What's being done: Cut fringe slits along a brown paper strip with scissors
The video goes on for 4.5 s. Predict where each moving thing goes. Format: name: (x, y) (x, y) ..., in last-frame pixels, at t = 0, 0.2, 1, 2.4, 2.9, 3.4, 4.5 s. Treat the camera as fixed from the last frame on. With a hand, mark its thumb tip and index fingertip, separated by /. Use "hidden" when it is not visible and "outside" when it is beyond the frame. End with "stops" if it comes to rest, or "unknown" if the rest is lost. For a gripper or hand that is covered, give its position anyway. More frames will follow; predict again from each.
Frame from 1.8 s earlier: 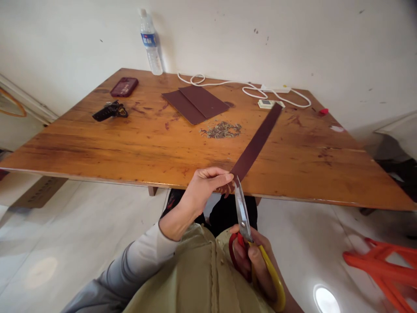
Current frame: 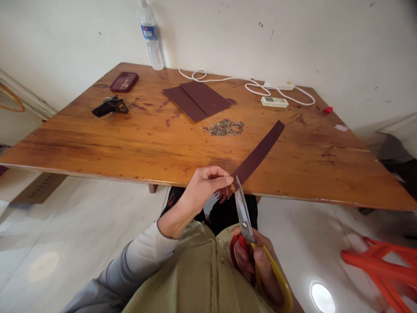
brown paper strip: (253, 160) (254, 160) (263, 166) (264, 173) (266, 178) (265, 176) (249, 182)
scissors with red and yellow handles: (250, 239) (249, 239) (252, 233) hidden (248, 231) stops
left hand: (236, 178)/(231, 186) (236, 179)/(230, 186) (238, 166)/(234, 157) (234, 168)/(220, 175) (237, 167)/(228, 168) (236, 164)/(225, 169) (233, 169)/(225, 174)
right hand: (250, 246)/(237, 239) (251, 243)/(237, 240) (256, 236)/(234, 229) unknown

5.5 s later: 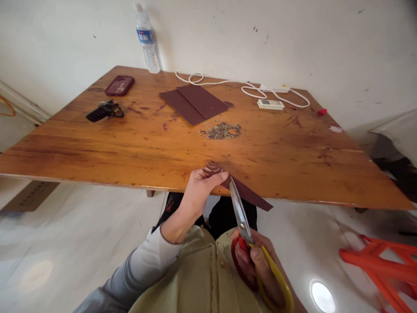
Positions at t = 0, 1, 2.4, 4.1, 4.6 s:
brown paper strip: (242, 190) (238, 189) (247, 178) (249, 163) (246, 144)
scissors with red and yellow handles: (248, 238) (247, 236) (243, 229) (263, 220) (263, 209)
left hand: (233, 174)/(228, 182) (230, 174)/(225, 184) (223, 166)/(219, 168) (232, 169)/(228, 172) (230, 167)/(229, 165)
right hand: (250, 242)/(231, 246) (244, 241)/(233, 243) (240, 231)/(228, 224) (250, 224)/(248, 217) (253, 212)/(248, 203)

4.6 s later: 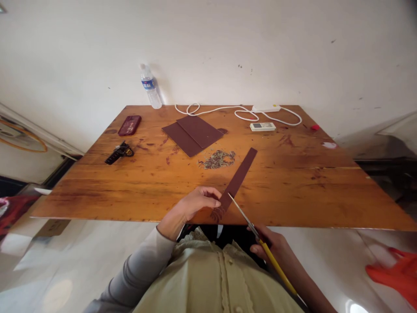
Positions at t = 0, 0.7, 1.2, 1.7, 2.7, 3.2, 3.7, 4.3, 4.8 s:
brown paper strip: (236, 182) (230, 164) (234, 162) (232, 162) (232, 161) (233, 159) (236, 159) (241, 161) (241, 165)
scissors with red and yellow handles: (258, 239) (255, 225) (253, 219) (250, 219) (250, 220) (249, 220) (249, 221) (249, 224) (248, 225)
left hand: (223, 205)/(223, 202) (231, 188)/(226, 184) (236, 186)/(231, 183) (234, 187)/(230, 183) (233, 186)/(230, 184) (233, 186)/(231, 184) (231, 186)/(230, 184) (229, 187)/(226, 182) (227, 188)/(225, 183)
right hand: (247, 244)/(245, 232) (267, 234)/(241, 225) (261, 228)/(236, 217) (254, 229)/(238, 213) (249, 231)/(237, 212) (243, 226)/(240, 230) (252, 228)/(234, 220) (256, 232)/(233, 226) (258, 231)/(235, 230)

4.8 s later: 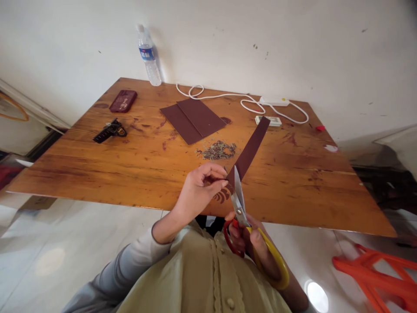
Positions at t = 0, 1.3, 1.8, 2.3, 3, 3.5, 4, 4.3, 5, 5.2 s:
brown paper strip: (244, 160) (231, 181) (233, 184) (234, 187) (238, 189) (242, 178) stops
scissors with red and yellow handles: (244, 223) (238, 225) (238, 226) (239, 228) (238, 228) (239, 215) (236, 216) stops
left hand: (226, 182)/(224, 177) (219, 195)/(220, 199) (218, 195)/(218, 199) (217, 198)/(217, 200) (218, 196)/(216, 200) (218, 179)/(219, 181) (228, 179)/(222, 183) (227, 181)/(223, 184) (225, 182)/(221, 186) (225, 183)/(221, 187)
right hand: (255, 230)/(229, 225) (249, 218)/(226, 230) (249, 219)/(228, 234) (249, 220)/(228, 237) (248, 222)/(228, 235) (251, 213)/(226, 218) (243, 218)/(225, 220) stops

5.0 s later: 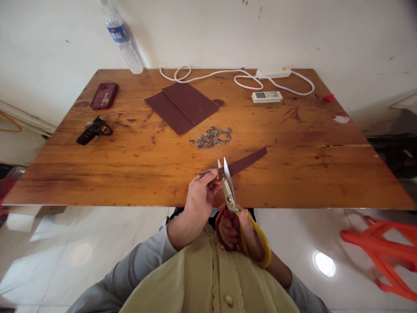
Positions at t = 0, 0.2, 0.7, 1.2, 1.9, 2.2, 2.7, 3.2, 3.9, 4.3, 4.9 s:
brown paper strip: (235, 167) (236, 168) (237, 171) (247, 177) (236, 171) (241, 172) (238, 175) (235, 179) (237, 189) (233, 195) (232, 199)
scissors with red and yellow handles: (233, 208) (233, 209) (233, 209) (237, 213) (239, 217) (238, 216) (239, 217) (241, 219) (243, 222) (246, 224) (246, 225)
left hand: (218, 172)/(215, 177) (218, 173)/(215, 178) (219, 173)/(214, 178) (218, 173)/(214, 178) (214, 169)/(205, 173) (215, 169)/(206, 174) (215, 171)/(208, 174) (214, 173)/(210, 173) (214, 176)/(211, 176) (214, 177)/(210, 178) (213, 180)/(210, 179)
right hand: (241, 207)/(221, 212) (240, 208)/(221, 212) (237, 207)/(221, 214) (243, 213)/(223, 216) (249, 219)/(226, 221) (248, 219)/(225, 221) (248, 218)/(227, 225) (247, 220)/(230, 228) (251, 225)/(233, 234) (251, 229)/(236, 235) (252, 228)/(236, 238)

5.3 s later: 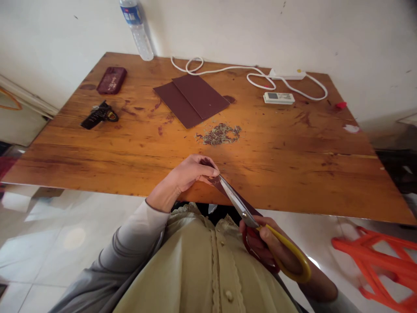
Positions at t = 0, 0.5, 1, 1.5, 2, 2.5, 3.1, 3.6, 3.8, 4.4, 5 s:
brown paper strip: (237, 196) (223, 186) (224, 168) (224, 141) (229, 157) (233, 155) (231, 152) (230, 148) (226, 149) (223, 151) (220, 147)
scissors with red and yellow handles: (252, 223) (251, 218) (260, 195) (254, 182) (239, 166) (243, 164) (241, 163) (240, 162) (240, 162) (242, 166) (250, 196)
left hand: (221, 175)/(219, 174) (219, 168)/(217, 167) (220, 146)/(217, 145) (210, 135)/(206, 137) (223, 164)/(220, 163) (223, 163)/(223, 164) (221, 165)/(224, 166) (222, 164)/(223, 165) (222, 165)/(223, 167) (216, 156)/(213, 160) (213, 147)/(208, 150)
right hand: (258, 227)/(240, 235) (260, 224)/(238, 228) (256, 199)/(249, 208) (240, 188)/(241, 179) (223, 167)/(230, 155) (227, 168)/(232, 158) (227, 172)/(230, 159) (226, 168)/(230, 156) (226, 169)/(229, 158) (226, 167)/(230, 158) (239, 199)/(245, 197)

